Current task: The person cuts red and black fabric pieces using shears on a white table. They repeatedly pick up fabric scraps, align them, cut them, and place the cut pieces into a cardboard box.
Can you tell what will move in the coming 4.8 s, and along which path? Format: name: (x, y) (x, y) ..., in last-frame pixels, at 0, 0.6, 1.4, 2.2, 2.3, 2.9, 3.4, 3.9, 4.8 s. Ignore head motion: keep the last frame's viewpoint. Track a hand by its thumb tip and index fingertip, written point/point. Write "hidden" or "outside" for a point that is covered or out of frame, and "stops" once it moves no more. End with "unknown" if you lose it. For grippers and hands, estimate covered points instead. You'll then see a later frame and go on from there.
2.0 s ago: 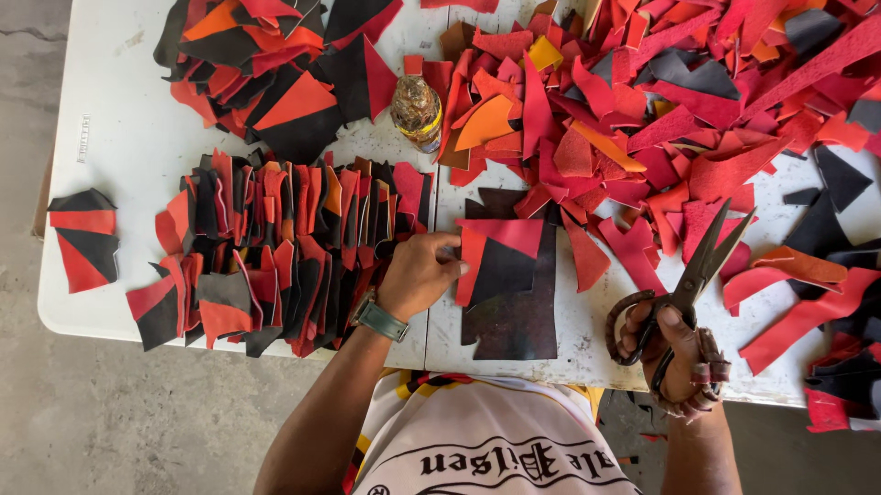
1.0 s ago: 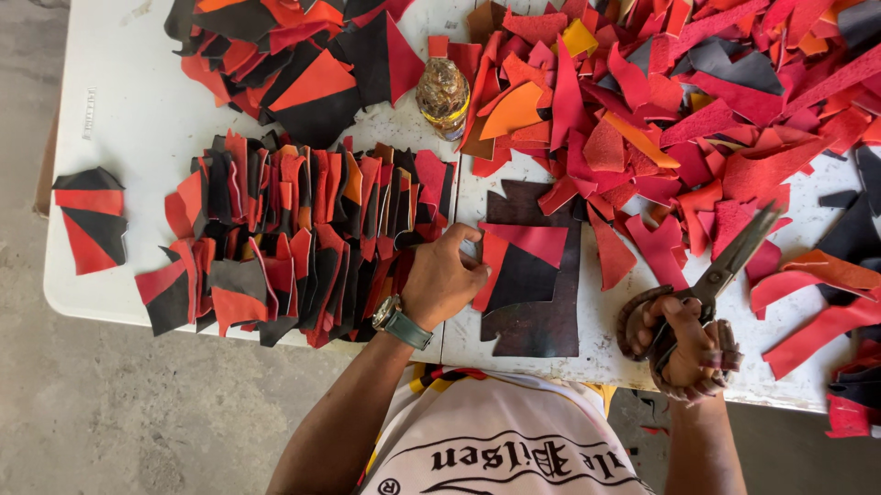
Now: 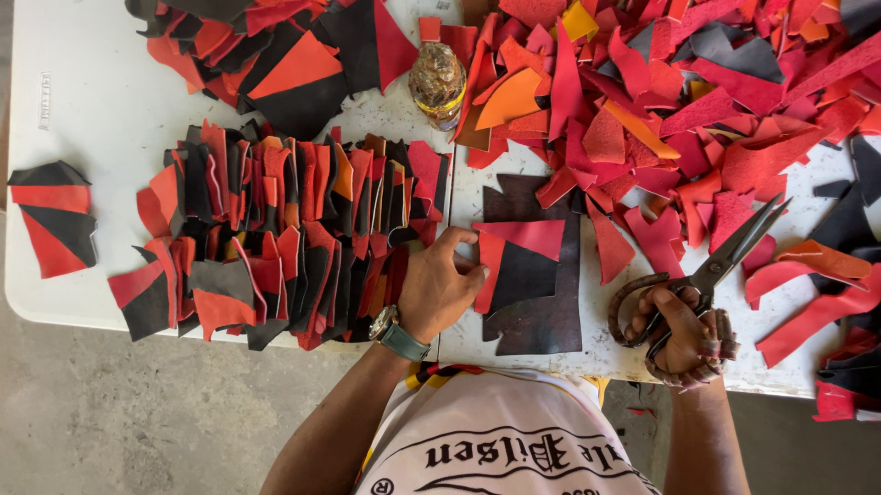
large shears with wrapped handles: (703, 281) (709, 287) (727, 284) (728, 272) (735, 273) stops
black notched leather scrap: (735, 54) (735, 54) (735, 54) (735, 54) (735, 54) (735, 54) (735, 54) (735, 54) (764, 82)
red four-sided leather scrap: hidden hidden hidden hidden hidden (721, 122) (696, 185) (680, 188) (680, 188)
left hand: (485, 268)/(474, 238) (485, 270)/(471, 235) (484, 269)/(463, 244) (492, 281)/(520, 257) (505, 283)/(521, 257) (517, 286)/(527, 254) stops
right hand: (662, 293)/(658, 300) (677, 298)/(674, 306) (697, 319)/(733, 327) (705, 310)/(749, 310) (716, 293)/(754, 289) (714, 152)/(727, 157) (701, 196)/(705, 184) (797, 110)/(811, 106) (813, 115)/(832, 81)

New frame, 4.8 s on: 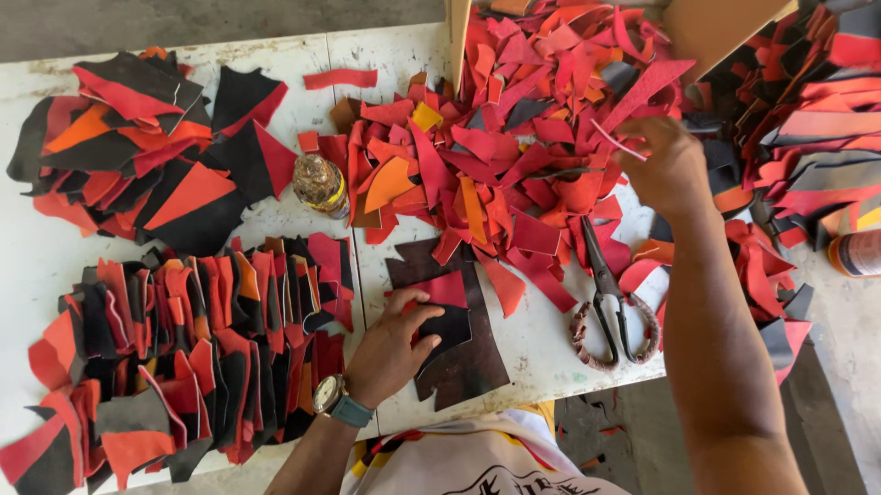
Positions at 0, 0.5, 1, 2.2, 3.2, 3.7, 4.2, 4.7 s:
black notched leather scrap: (573, 138) (588, 149) (497, 230) (503, 274) (493, 312) (491, 314) stops
left hand: (436, 340)/(435, 310) (435, 341)/(436, 313) (431, 341)/(433, 310) (440, 338)/(441, 307) (440, 335)/(467, 313) (434, 340)/(466, 318) (428, 348)/(463, 322) (434, 354)/(457, 326)
right hand: (618, 154)/(620, 129) (615, 144)/(616, 144) (509, 258)/(519, 213) (504, 287)/(508, 258) (495, 328)/(507, 308) (519, 334)/(526, 310) (504, 351)/(494, 332) (506, 343)/(487, 332)

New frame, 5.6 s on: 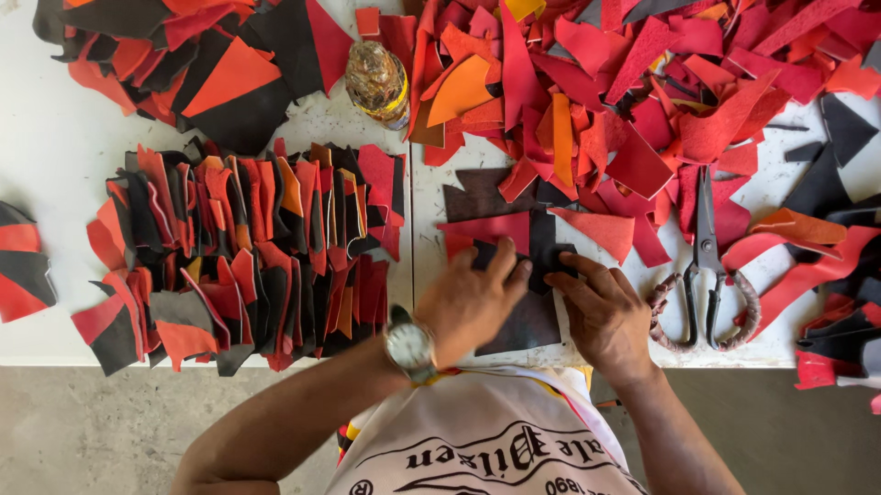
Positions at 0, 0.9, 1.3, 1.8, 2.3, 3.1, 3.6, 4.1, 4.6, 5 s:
red and black patchwork piece: (489, 247) (492, 260) (493, 248) (491, 275) (488, 260) (495, 248) (492, 249) (470, 253) (481, 253) (486, 254)
black notched leather scrap: (551, 254) (548, 252) (553, 264) (552, 262) (547, 255) (641, 262) (620, 251) (611, 245) (605, 255) (564, 273)
left hand: (504, 296)/(523, 266) (519, 313)/(531, 294) (495, 289)/(517, 275) (520, 283)/(514, 267) (473, 226)/(484, 202) (468, 237)/(452, 217) (521, 257)/(531, 250) (437, 241)/(420, 232) (451, 243)/(438, 241) (452, 244)/(439, 236)
right hand: (565, 288)/(551, 276) (561, 295)/(555, 280) (589, 314)/(590, 302) (569, 317)/(553, 285) (545, 297)/(554, 280) (618, 277)/(615, 262) (605, 281)/(620, 252) (599, 274)/(623, 239) (589, 276)/(605, 247) (559, 298)/(569, 265)

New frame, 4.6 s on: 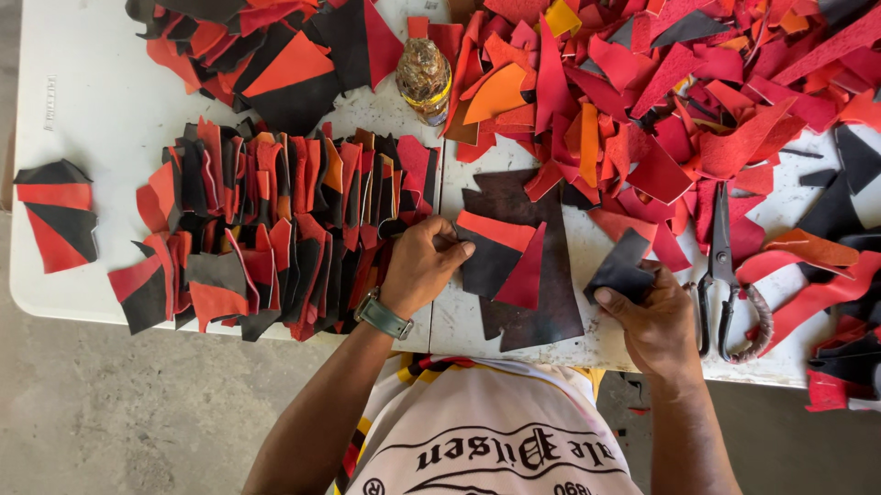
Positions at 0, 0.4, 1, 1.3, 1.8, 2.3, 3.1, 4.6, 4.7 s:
red and black patchwork piece: (501, 258) (506, 259) (508, 258) (509, 260) (510, 264) (500, 263) (503, 260) (518, 265) (503, 264)
black notched leather scrap: (621, 271) (579, 287) (615, 294) (572, 262) (570, 265) (607, 254) (573, 266) (586, 306) (577, 304)
left hand: (473, 246)/(460, 244) (474, 246)/(462, 238) (515, 230)/(518, 213) (515, 228)/(517, 211) (518, 222)/(517, 210) (467, 246)/(452, 219) (471, 247)/(454, 222) (483, 257)/(476, 234) (475, 245)/(473, 223)
right hand: (604, 290)/(622, 263) (573, 310)/(585, 280) (614, 320)/(632, 289) (571, 288)/(592, 249) (559, 284)/(575, 248) (596, 268)/(618, 242) (567, 285)/(584, 258) (569, 320)/(589, 278) (568, 324)/(587, 280)

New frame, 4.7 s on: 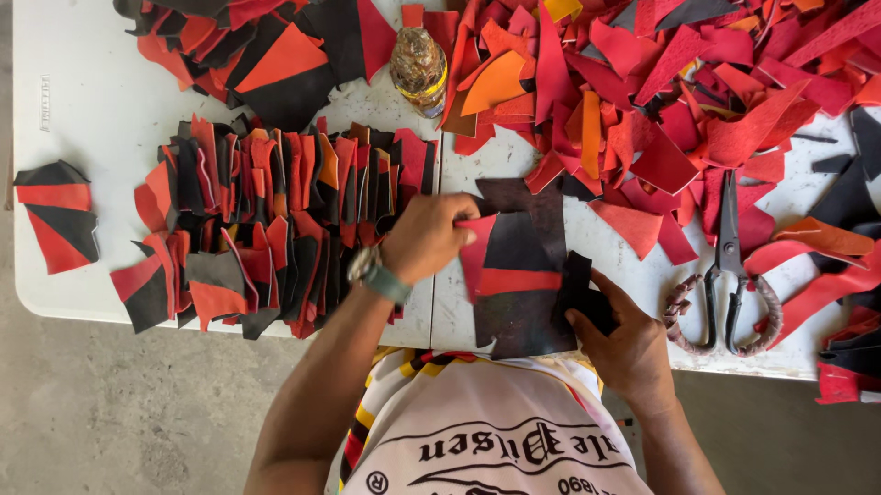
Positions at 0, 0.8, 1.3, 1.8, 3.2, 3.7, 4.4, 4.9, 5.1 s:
red and black patchwork piece: (507, 257) (515, 252) (517, 252) (520, 253) (523, 262) (524, 263) (527, 271) stops
black notched leather scrap: (582, 296) (586, 294) (587, 293) (591, 296) (616, 308) (614, 309) (642, 303) (638, 267) (591, 277)
left hand: (477, 237)/(475, 216) (484, 226)/(476, 207) (478, 238)/(479, 202) (485, 229)/(480, 199) (493, 238)/(483, 208) (521, 277)/(537, 254) (556, 306)/(548, 265) stops
right hand: (573, 317)/(592, 272) (574, 314)/(595, 270) (575, 313)/(598, 269) (588, 316)/(602, 278) (606, 327)/(622, 292) (606, 327)/(619, 293) (632, 332)/(646, 309) (633, 289)/(637, 275) (593, 295)/(594, 270)

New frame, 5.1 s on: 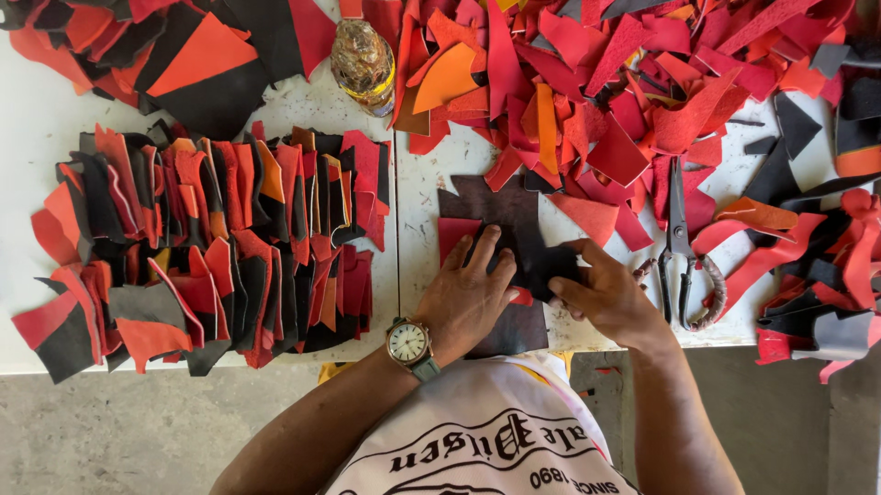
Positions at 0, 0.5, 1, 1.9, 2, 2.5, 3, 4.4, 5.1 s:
red and black patchwork piece: (487, 263) (488, 264) (479, 247) (468, 250) (466, 247) (462, 244) (469, 240) stops
black notched leather scrap: (549, 265) (590, 258) (588, 252) (581, 255) (581, 255) (681, 202) (688, 218) stops
crimson pointed leather scrap: hidden hidden hidden hidden hidden hidden hidden (665, 107) (587, 258)
coral triangular leather scrap: (589, 217) (589, 217) (589, 217) (589, 217) (589, 217) (619, 180) stops
left hand: (515, 295)/(506, 254) (512, 297)/(506, 254) (521, 266)/(511, 244) (473, 224)/(471, 221) (458, 253)/(462, 239) (462, 255)/(473, 221) (472, 264)/(477, 218) stops
right hand: (552, 283)/(551, 258) (590, 277)/(593, 267) (602, 272)/(639, 237) (507, 304)/(509, 289) (518, 305)/(521, 290) (579, 256)/(595, 225) (511, 171)/(516, 152) (731, 88)/(721, 81) (611, 279)/(609, 243)

